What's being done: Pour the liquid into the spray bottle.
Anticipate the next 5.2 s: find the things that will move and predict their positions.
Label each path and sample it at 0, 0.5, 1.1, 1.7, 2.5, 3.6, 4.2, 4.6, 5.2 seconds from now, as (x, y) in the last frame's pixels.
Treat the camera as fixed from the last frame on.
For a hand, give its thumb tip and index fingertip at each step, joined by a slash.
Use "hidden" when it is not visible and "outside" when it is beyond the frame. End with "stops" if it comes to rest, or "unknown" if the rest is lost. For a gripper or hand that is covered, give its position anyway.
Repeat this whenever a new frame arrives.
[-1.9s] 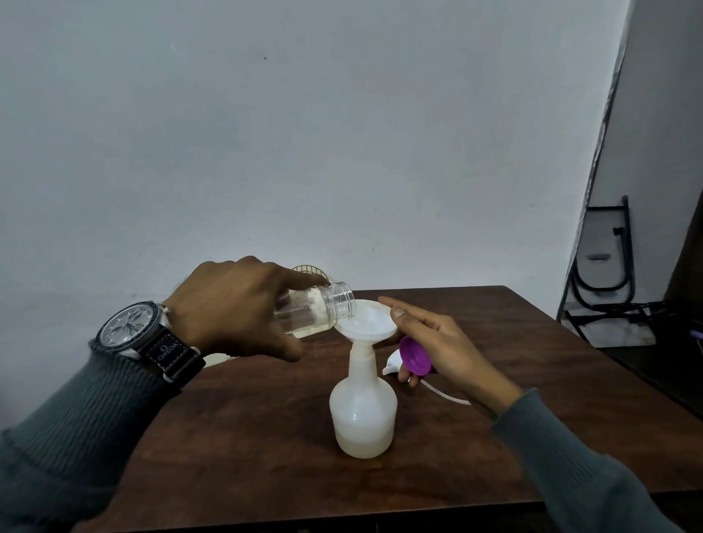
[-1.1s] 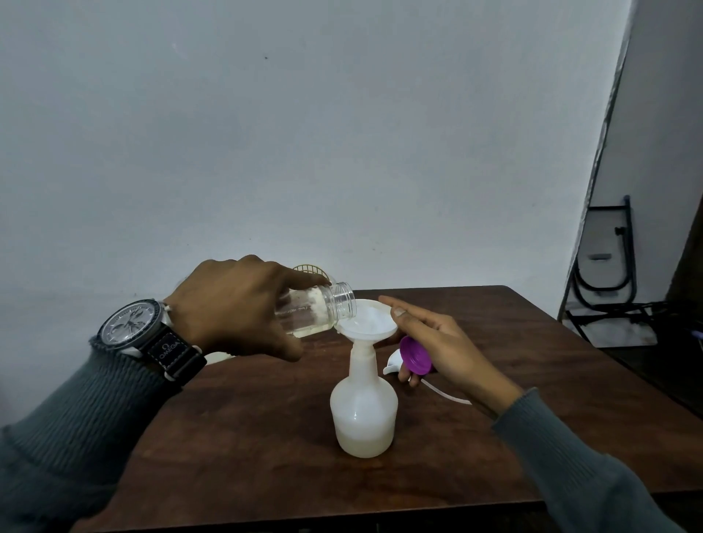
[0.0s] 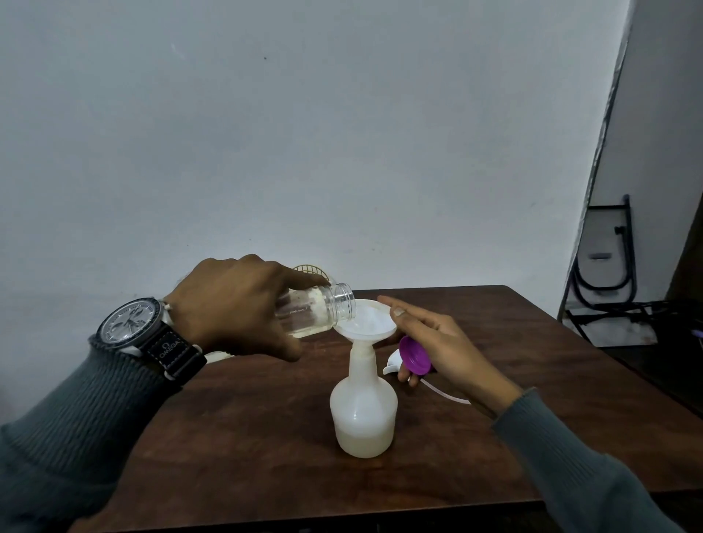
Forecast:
clear plastic bottle: (288, 314) (288, 314) (288, 314) (288, 313) (291, 312) (295, 309) (300, 305) (302, 304) (253, 275)
left hand: (300, 341)/(333, 271) (301, 341)/(332, 272) (301, 342)/(332, 272) (300, 343)/(334, 272) (304, 341)/(337, 272) (311, 337)/(342, 270) (313, 331)/(345, 271) (316, 326)/(349, 273) (320, 292)/(359, 247)

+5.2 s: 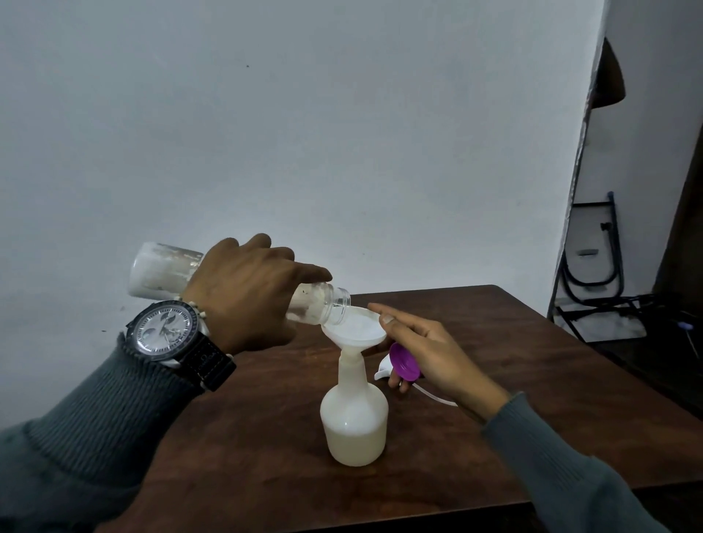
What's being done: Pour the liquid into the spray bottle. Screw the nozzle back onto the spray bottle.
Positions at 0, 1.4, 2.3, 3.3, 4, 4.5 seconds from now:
clear plastic bottle: (236, 286) (221, 309) (219, 294) (372, 261) (379, 272) (368, 267)
purple bottle cap: (404, 363) (284, 233) (263, 225) (379, 217) (379, 235) (374, 234)
left hand: (305, 301)/(344, 253) (269, 303)/(271, 238) (260, 290)/(249, 213) (290, 315)/(269, 258) (310, 328)/(300, 288) (312, 323)/(301, 281)
right hand: (382, 320)/(367, 304) (312, 248)/(267, 206) (277, 223)/(262, 193) (365, 241)/(387, 212) (368, 255)/(391, 236) (359, 245)/(370, 235)

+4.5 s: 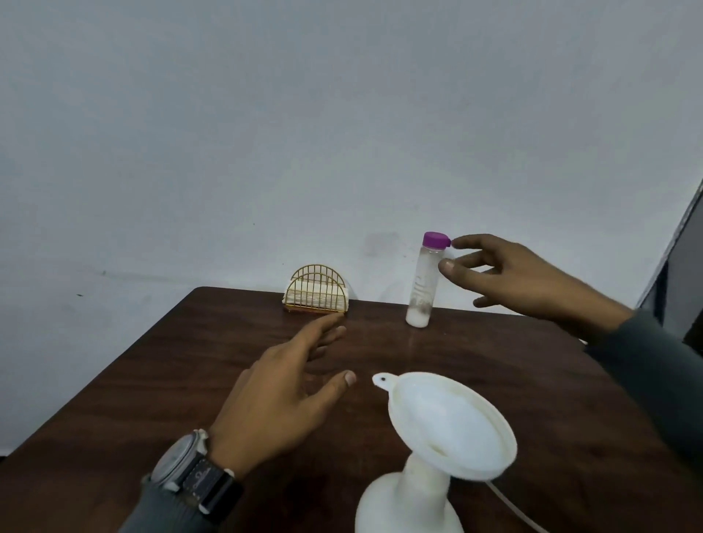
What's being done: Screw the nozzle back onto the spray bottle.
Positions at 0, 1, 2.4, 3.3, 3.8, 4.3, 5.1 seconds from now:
white plastic funnel: (449, 426) (511, 413) (514, 331) (473, 325) (502, 353) stops
white spray nozzle with tube: (462, 459) (462, 459) (462, 459) (462, 459) (405, 416) (422, 367) (658, 93)
left hand: (357, 376)/(345, 301) (364, 437)/(367, 347) (349, 433)/(355, 359) (349, 400)/(352, 348) (340, 472)/(384, 421) outside/(416, 467) outside/(418, 463)
right hand: (442, 262)/(448, 245) (532, 505)/(457, 314) (506, 350)/(533, 327) (459, 332)/(500, 323) (405, 450)/(432, 427) (422, 364)/(416, 348) (621, 185)/(565, 183)

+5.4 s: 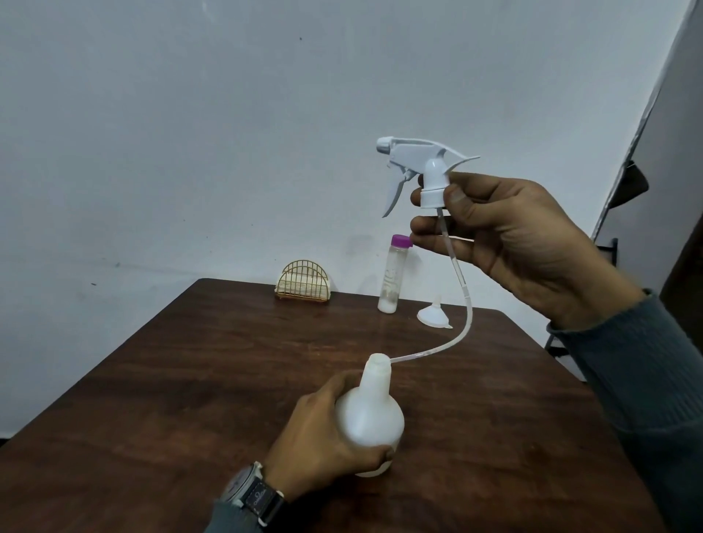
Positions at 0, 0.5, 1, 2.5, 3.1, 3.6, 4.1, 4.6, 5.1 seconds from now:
translucent white spray bottle: (371, 420) (370, 420) (369, 421) (367, 421) (358, 420) (357, 419) (371, 426) (372, 428) (365, 430)
white spray nozzle with tube: (423, 163) (376, 136) (452, 268) (391, 327) (401, 327) (399, 329) (398, 337) (395, 337) (390, 339)
left hand: (393, 454)/(372, 376) (394, 456)/(375, 382) (393, 438)/(376, 376) (392, 461)/(366, 360) (394, 463)/(369, 374) (400, 458)/(362, 375) (400, 469)/(357, 367) (427, 482)/(356, 372) (407, 479)/(352, 368)
right hand: (447, 198)/(424, 198) (371, 188)/(358, 167) (436, 286)/(433, 270) (379, 369)/(377, 343) (370, 358)/(373, 342) (359, 363)/(384, 349) (380, 371)/(385, 348) (384, 369)/(374, 352) (377, 368)/(369, 350)

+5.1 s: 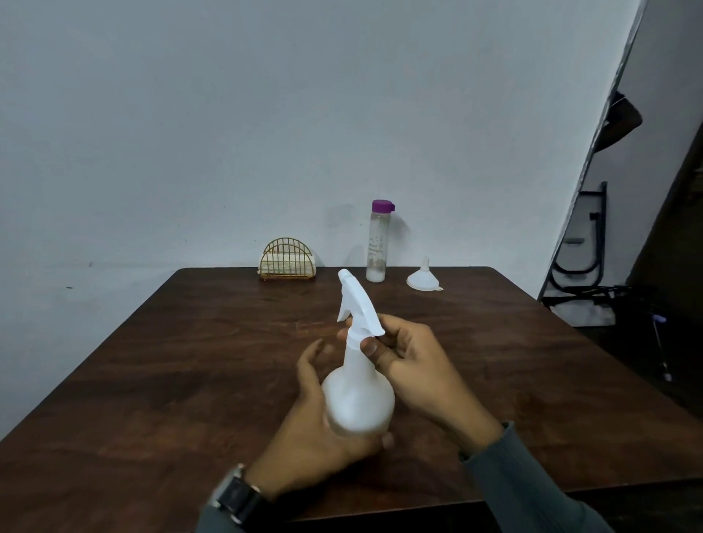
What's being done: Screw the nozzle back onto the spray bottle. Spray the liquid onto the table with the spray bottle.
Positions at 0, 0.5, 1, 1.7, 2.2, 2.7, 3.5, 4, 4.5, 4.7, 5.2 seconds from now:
translucent white spray bottle: (358, 400) (354, 404) (358, 402) (359, 398) (365, 394) (368, 407) (388, 418) (471, 412) (464, 414) stops
white spray nozzle with tube: (359, 307) (354, 307) (359, 307) (359, 309) (362, 311) (368, 308) (400, 315) (401, 326) (402, 319) (399, 324) (395, 325)
left hand: (397, 445)/(334, 341) (380, 443)/(333, 328) (391, 435)/(339, 334) (413, 427)/(331, 343) (418, 412)/(330, 342) (370, 446)/(358, 347) (391, 451)/(352, 335) (248, 355)/(234, 326) (250, 363)/(242, 335) (252, 365)/(240, 335) (252, 363)/(231, 328)
right hand: (359, 338)/(346, 321) (358, 339)/(342, 325) (358, 340)/(347, 321) (343, 350)/(360, 329) (362, 341)/(363, 328) (369, 349)/(356, 316) (357, 340)/(363, 323) (415, 374)/(403, 374) (414, 369)/(405, 372) (411, 372)/(397, 371) (411, 376)/(389, 370)

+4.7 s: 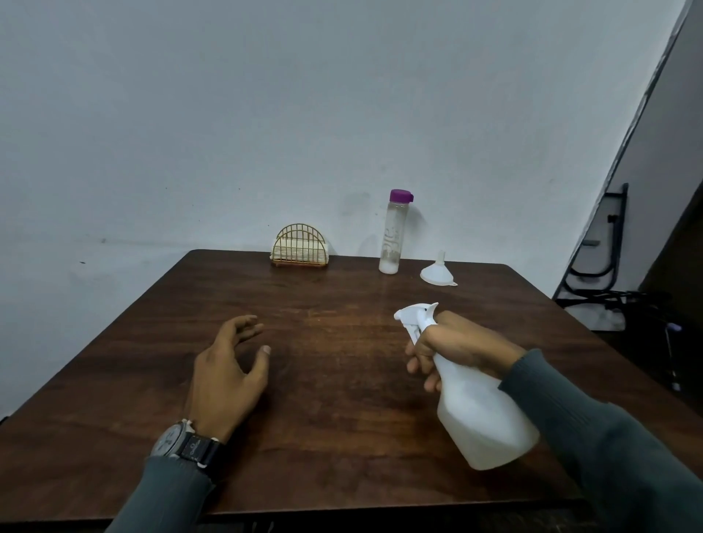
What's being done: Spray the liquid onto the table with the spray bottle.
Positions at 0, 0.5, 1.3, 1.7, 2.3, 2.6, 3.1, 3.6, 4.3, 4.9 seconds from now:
translucent white spray bottle: (483, 414) (482, 418) (494, 415) (504, 425) (489, 424) (494, 428) (501, 423) (507, 424) (513, 431) (510, 436)
white spray nozzle with tube: (417, 318) (413, 319) (436, 310) (438, 315) (415, 319) (417, 322) (436, 314) (444, 312) (441, 319) (431, 325)
right hand: (428, 368)/(413, 365) (428, 371)/(405, 364) (447, 364)/(426, 356) (448, 370)/(426, 357) (435, 377)/(407, 362) (437, 380)/(410, 369) (449, 372)/(426, 361) (455, 363)/(438, 364) (455, 375)/(428, 361) (451, 379)/(437, 383)

